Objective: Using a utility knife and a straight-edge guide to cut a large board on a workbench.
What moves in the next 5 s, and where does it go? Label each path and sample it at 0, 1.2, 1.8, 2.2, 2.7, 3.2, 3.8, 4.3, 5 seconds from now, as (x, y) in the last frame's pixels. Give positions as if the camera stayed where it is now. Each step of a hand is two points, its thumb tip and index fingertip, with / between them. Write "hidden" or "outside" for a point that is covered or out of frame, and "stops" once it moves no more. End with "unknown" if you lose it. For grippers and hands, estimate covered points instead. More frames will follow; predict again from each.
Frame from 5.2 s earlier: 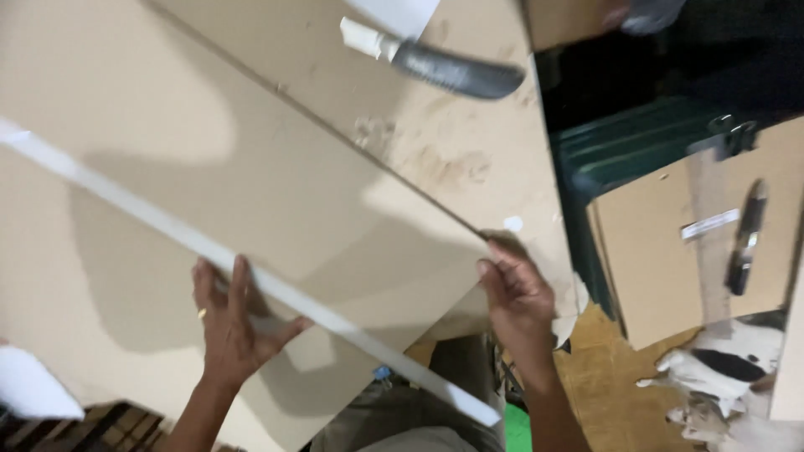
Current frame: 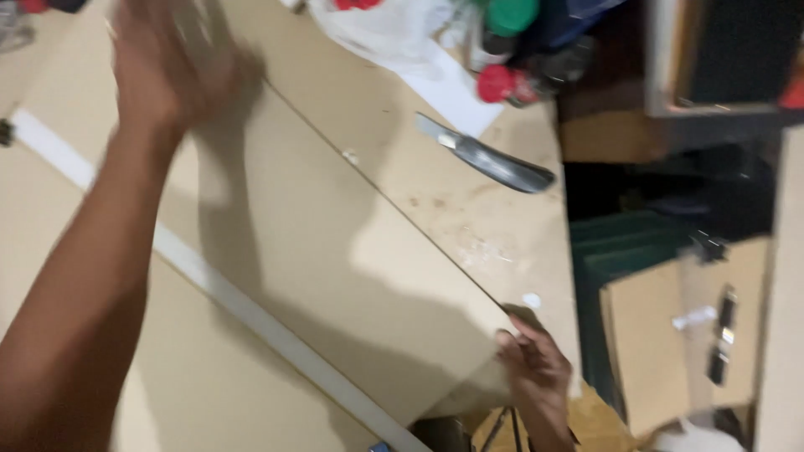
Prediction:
long beige board strip: (270, 211) (304, 245) (296, 252) (297, 267) (275, 258) (232, 242) (197, 246) (161, 243) (197, 227)
left hand: (236, 53)/outside (344, 365)/(316, 252) (339, 354)/(312, 242) (347, 345)/(326, 248) (350, 287)/(333, 248) (337, 333)/(334, 286) (177, 308)/(88, 211) (181, 302)/(90, 204) (195, 298)/(108, 191)
right hand: (501, 338)/(511, 319) (479, 333)/(502, 306) (744, 388)/(755, 376) (480, 369)/(486, 338) (247, 268)/(232, 220) (221, 263)/(197, 216) (213, 268)/(189, 216) (123, 187)/(92, 152) (170, 175)/(144, 147)

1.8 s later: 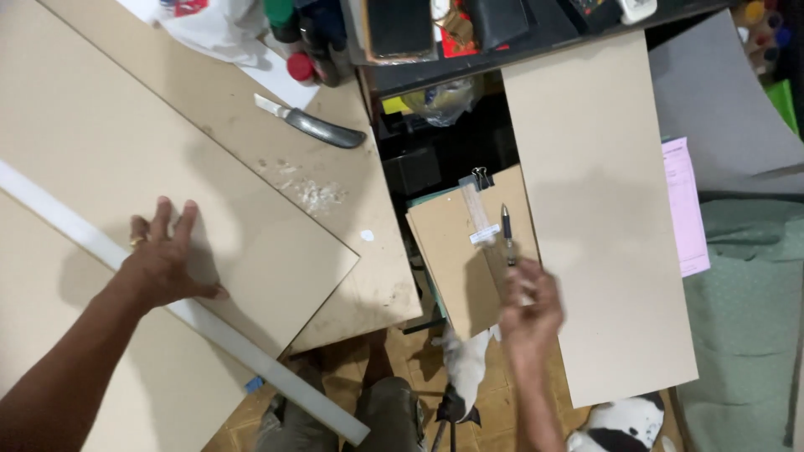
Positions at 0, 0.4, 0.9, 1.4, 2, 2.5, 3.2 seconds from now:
long beige board strip: (157, 195) (158, 207) (139, 201) (102, 189) (64, 185) (28, 177) (65, 172)
left hand: (219, 301)/(189, 204) (225, 292)/(201, 207) (227, 241)/(213, 212) (210, 276)/(208, 237) (55, 252)/outside (61, 249)/outside (77, 251)/outside
right hand: (507, 267)/(516, 259) (315, 279)/(319, 254) (121, 217)/(110, 181) (102, 220)/(83, 184) (93, 222)/(75, 183) (10, 153)/outside (57, 148)/(33, 126)

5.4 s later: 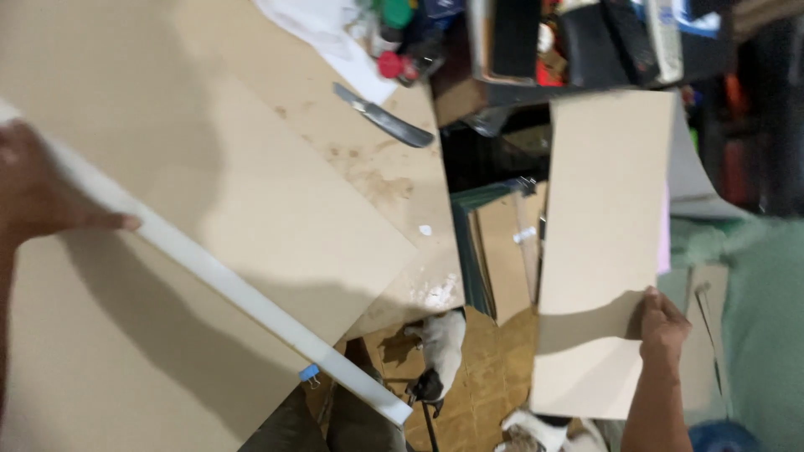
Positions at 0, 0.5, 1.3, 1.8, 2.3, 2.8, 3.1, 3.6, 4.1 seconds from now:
utility knife with dark gray handle: (384, 118) (387, 126) (360, 210) (174, 151) (31, 64) (35, 59) (23, 58) (31, 77) (122, 149)
long beige board strip: (603, 251) (562, 250) stops
left hand: (131, 223)/(13, 132) (126, 229)/(8, 131) (98, 213)/(13, 130) (70, 195)/outside (54, 193)/outside (59, 195)/outside (67, 195)/outside (64, 195)/outside (79, 196)/outside
right hand: (651, 293)/(651, 297) (412, 169)/(410, 149) (345, 224)/(348, 232) (134, 167)/(145, 156) outside outside outside outside (105, 172)/(79, 137)

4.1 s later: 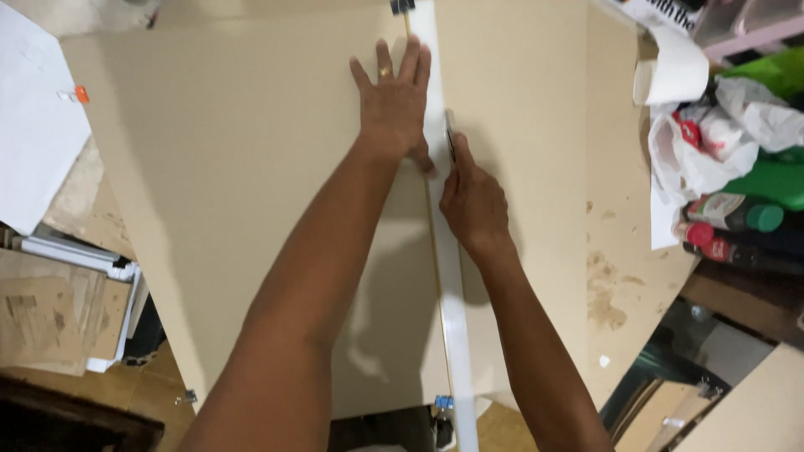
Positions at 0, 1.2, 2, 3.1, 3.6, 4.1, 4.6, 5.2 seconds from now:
utility knife with dark gray handle: (452, 146) (468, 315) (475, 399) (503, 442) (494, 273) (452, 44) (441, 33) (436, 27)
left hand: (430, 179)/(424, 47) (445, 284)/(433, 177) (455, 367)/(448, 267) (449, 359)/(443, 261) (440, 205)/(430, 116) (430, 166)/(420, 45) stops
right hand: (458, 174)/(460, 135) (469, 333)/(475, 303) (475, 416)/(479, 386) outside/(504, 429) (492, 294)/(506, 266) (455, 71)/(465, 31) (443, 53)/(449, 14) (430, 44)/(436, 15)

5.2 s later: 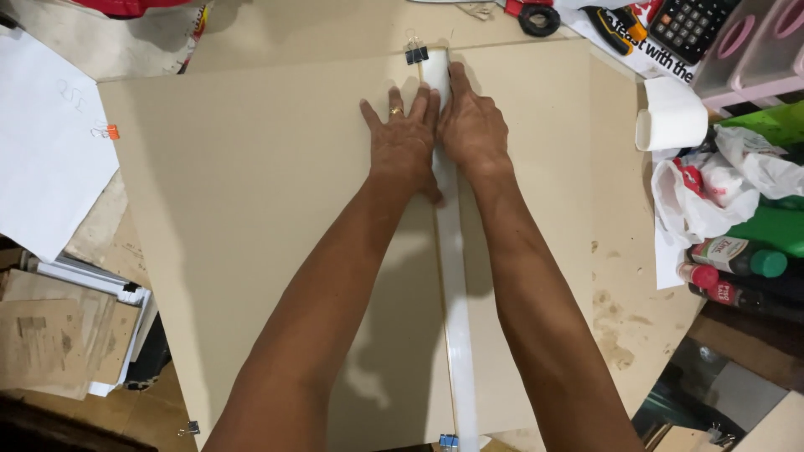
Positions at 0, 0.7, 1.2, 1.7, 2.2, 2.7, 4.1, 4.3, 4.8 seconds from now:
utility knife with dark gray handle: (451, 83) (461, 200) (462, 218) (471, 346) (477, 354) outside (472, 145) (462, 99) (452, 86)
left hand: (440, 209)/(435, 93) (443, 213)/(432, 106) (444, 310)/(440, 214) (446, 315)/(439, 225) (455, 400)/(454, 306) (460, 407)/(453, 307) (440, 213)/(432, 100) (440, 214)/(430, 102) (439, 210)/(432, 96)
right hand: (445, 99)/(450, 71) (466, 218)/(468, 181) (464, 238)/(465, 202) (475, 366)/(477, 328) (478, 380)/(482, 341) outside (472, 171)/(482, 133) (462, 123)/(470, 85) (451, 104)/(458, 68)

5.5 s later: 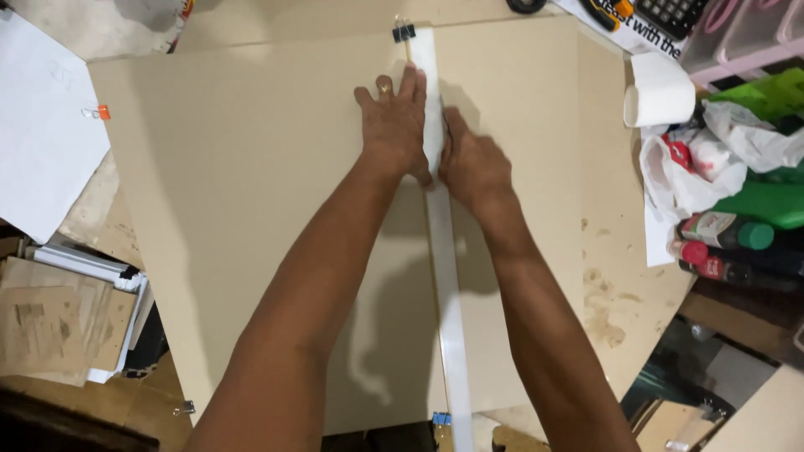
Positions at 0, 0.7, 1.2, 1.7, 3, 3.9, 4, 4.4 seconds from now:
utility knife with dark gray handle: (445, 126) (450, 195) (463, 324) (465, 324) (502, 432) (448, 78) (443, 60) (437, 59)
left hand: (429, 193)/(420, 74) (436, 282)/(430, 182) (438, 287)/(429, 186) (450, 380)/(441, 286) (451, 359)/(434, 275) (433, 187)/(423, 78) (432, 186)/(424, 76) (427, 179)/(420, 72)
right hand: (443, 133)/(445, 118) (453, 209)/(454, 176) (472, 338)/(469, 306) (467, 347)/(470, 310) outside/(506, 420) (449, 101)/(455, 63) (443, 83)/(449, 46) (438, 77)/(442, 41)

